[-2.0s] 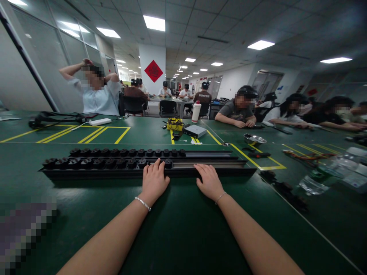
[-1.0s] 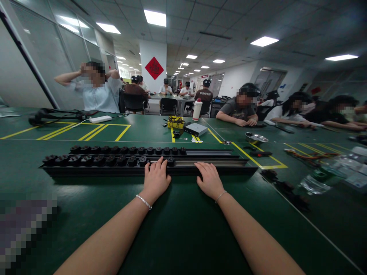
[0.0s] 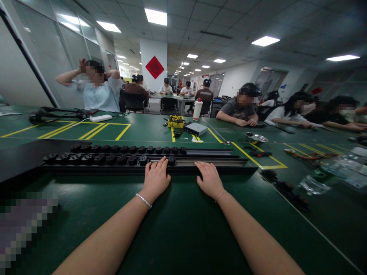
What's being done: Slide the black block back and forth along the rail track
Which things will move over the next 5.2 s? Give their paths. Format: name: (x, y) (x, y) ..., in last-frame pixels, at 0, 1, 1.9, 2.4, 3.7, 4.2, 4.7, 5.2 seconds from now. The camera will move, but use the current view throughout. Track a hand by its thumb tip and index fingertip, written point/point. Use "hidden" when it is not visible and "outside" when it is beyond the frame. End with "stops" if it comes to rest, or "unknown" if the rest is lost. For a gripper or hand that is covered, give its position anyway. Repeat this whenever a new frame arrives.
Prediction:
black round-topped slider block: (172, 160) (174, 161) (175, 160) (175, 161) (177, 161) stops
left hand: (167, 173)/(169, 160) (167, 174)/(170, 160) (167, 175)/(169, 162) (167, 175)/(170, 162) (167, 174)/(172, 163) (170, 175)/(175, 163) stops

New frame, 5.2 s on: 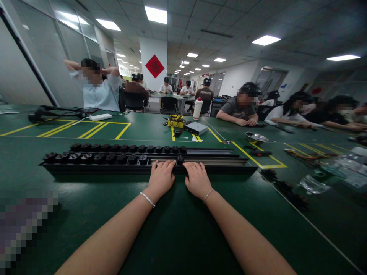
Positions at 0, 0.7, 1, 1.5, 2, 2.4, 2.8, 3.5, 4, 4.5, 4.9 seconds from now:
right hand: (187, 177)/(182, 165) (187, 177)/(183, 165) (189, 175)/(183, 165) (190, 173)/(185, 164) stops

